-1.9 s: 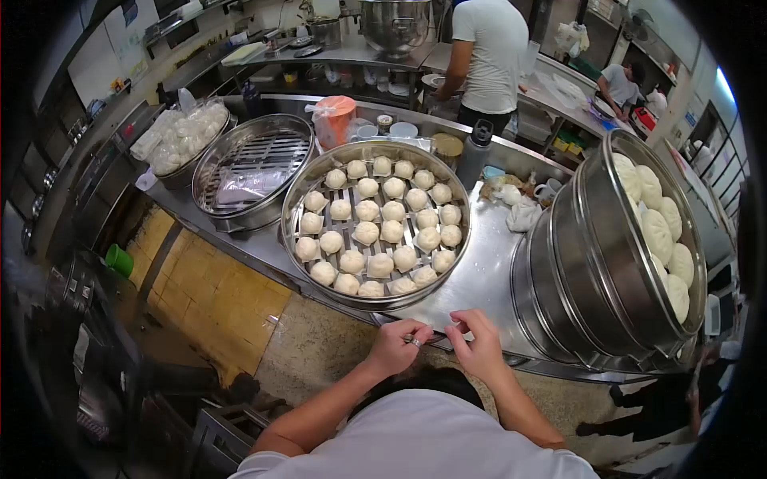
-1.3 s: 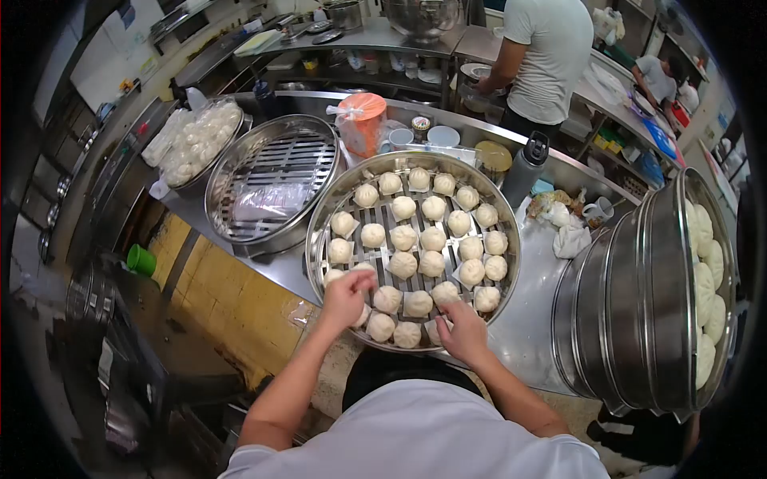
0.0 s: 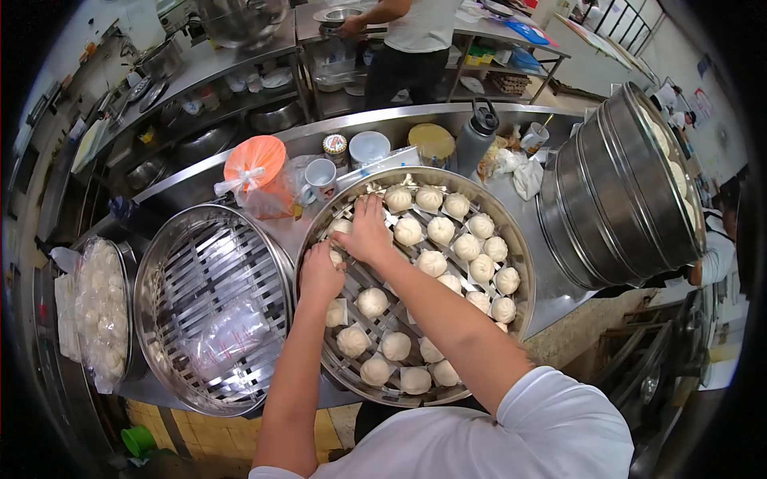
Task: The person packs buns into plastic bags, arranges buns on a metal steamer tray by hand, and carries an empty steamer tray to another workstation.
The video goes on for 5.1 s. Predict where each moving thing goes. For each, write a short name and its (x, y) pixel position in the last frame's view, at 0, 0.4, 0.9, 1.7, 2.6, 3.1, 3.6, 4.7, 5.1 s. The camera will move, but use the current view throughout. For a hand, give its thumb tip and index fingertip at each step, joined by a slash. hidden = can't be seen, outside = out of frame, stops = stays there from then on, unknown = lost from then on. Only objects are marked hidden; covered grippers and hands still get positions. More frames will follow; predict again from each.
right hand: (337, 234)/(364, 197) (338, 234)/(364, 198) (392, 212)/(390, 185) (491, 239)/(473, 219) (505, 333)/(509, 306) (450, 377)/(469, 366) (423, 388)/(415, 368) (333, 352)/(333, 332) (335, 352)/(335, 336)

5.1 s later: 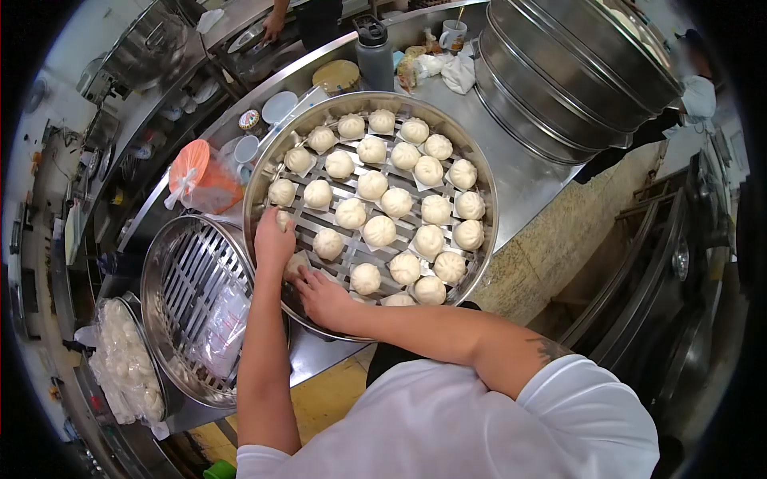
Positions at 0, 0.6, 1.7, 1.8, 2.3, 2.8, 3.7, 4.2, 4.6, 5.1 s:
steamer tray filled with small buns: (370, 216) (370, 216) (370, 216) (370, 216) (370, 216) (370, 216) (370, 216) (387, 215) (431, 184) (436, 178)
left hand: (290, 222)/(278, 209) (367, 277)/(328, 236) (369, 277)/(323, 237) (369, 277)/(323, 237) (369, 277)/(323, 237) (368, 276)/(323, 238) (361, 268)/(330, 239) (400, 323)/(393, 327) (461, 285)/(448, 287) (455, 347)/(452, 338)
right hand: (307, 305)/(304, 290) (326, 318)/(314, 302) (433, 217)/(430, 178) (434, 220)/(431, 181) (401, 152)/(381, 144) (327, 194)/(331, 172) (423, 312)/(432, 286) (467, 332)/(483, 313) (515, 298)/(525, 278) (478, 317)/(485, 302)

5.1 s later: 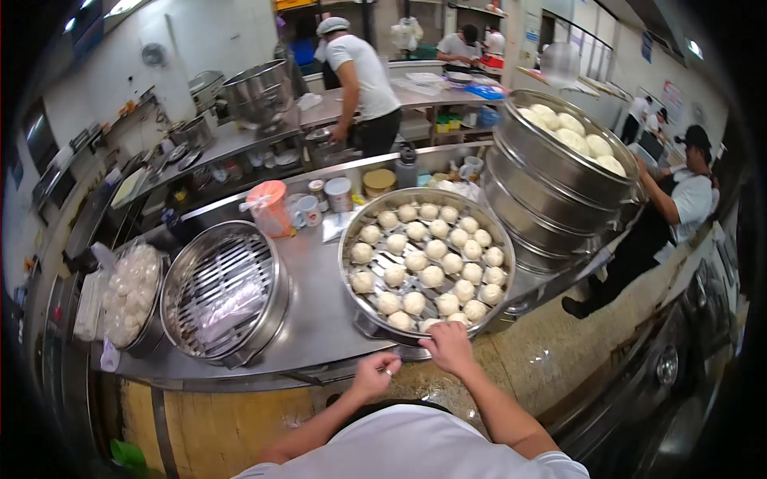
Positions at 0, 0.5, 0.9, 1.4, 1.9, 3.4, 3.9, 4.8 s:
empty slatted steamer tray: (223, 291) (223, 291) (218, 293) (220, 289) (218, 285) (210, 269) (203, 276) (208, 306)
pack of clear plastic bags: (230, 309) (230, 309) (230, 309) (230, 309) (231, 306) (350, 184) stops
left hand: (398, 363)/(398, 358) (251, 346)/(254, 340) (225, 333)/(220, 326) (231, 330)/(223, 325) (233, 310)/(234, 305) (264, 306)/(256, 294) (245, 311)/(245, 312) (200, 378)/(193, 369)
right hand: (422, 344)/(430, 336) (326, 331)/(334, 336) (237, 309)/(242, 291) (289, 238)/(297, 229) (247, 283)/(247, 270) (339, 191)/(346, 186) (268, 230)/(274, 231) (270, 336)/(274, 323)

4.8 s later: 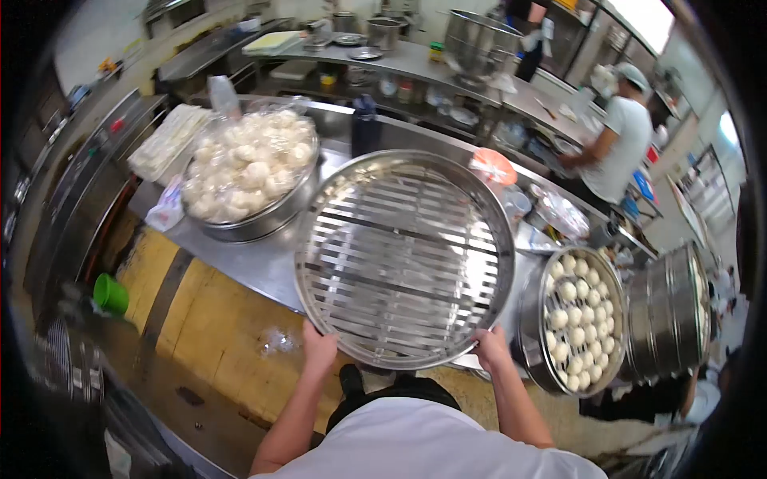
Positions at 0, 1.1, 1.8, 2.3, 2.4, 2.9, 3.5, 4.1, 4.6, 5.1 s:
empty slatted steamer tray: (405, 259) (441, 245) (447, 256) (409, 261) (404, 262) (402, 255) (182, 302) (91, 349) (54, 336) hidden
pack of clear plastic bags: (560, 213) (566, 215) (597, 305) (593, 310) (593, 310) (593, 310) hidden hidden hidden hidden
left hand: (332, 330)/(324, 312) (437, 304)/(426, 276) (468, 311)/(468, 286) (374, 325)/(356, 307) (349, 329)/(315, 316) (370, 364)/(370, 359) (248, 429)/(237, 421) (141, 425)/(136, 422) (80, 389)/(82, 390) (55, 390)/(58, 396)
right hand: (474, 334)/(477, 320) (560, 214)/(557, 217) (597, 324)/(600, 324) (467, 311)/(466, 313) (461, 318)/(457, 317) (481, 328)/(479, 318) (327, 330)/(321, 317) (148, 331)/(146, 327) (82, 305)/(86, 308) (51, 320)/(58, 322)

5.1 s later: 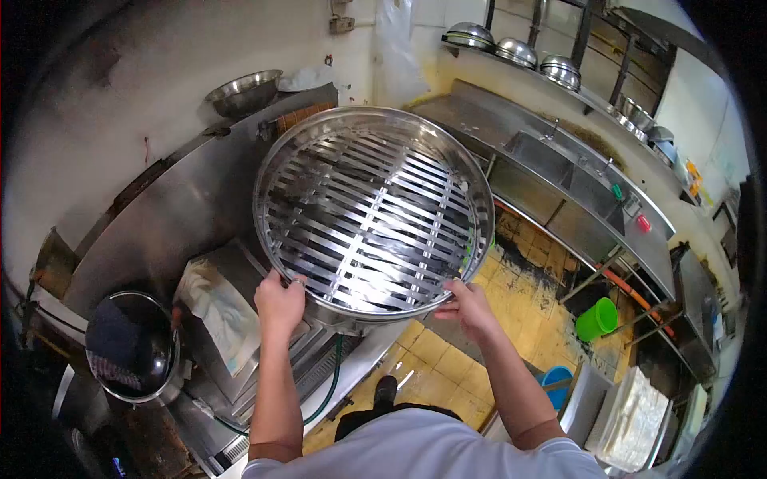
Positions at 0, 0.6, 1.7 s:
empty slatted steamer tray: (374, 214) (378, 200) (387, 200)
left hand: (297, 278)/(289, 273) (268, 246)/(250, 221) (259, 238)/(243, 215)
right hand: (446, 283)/(443, 286) (480, 183)/(479, 161) (473, 174)/(469, 156)

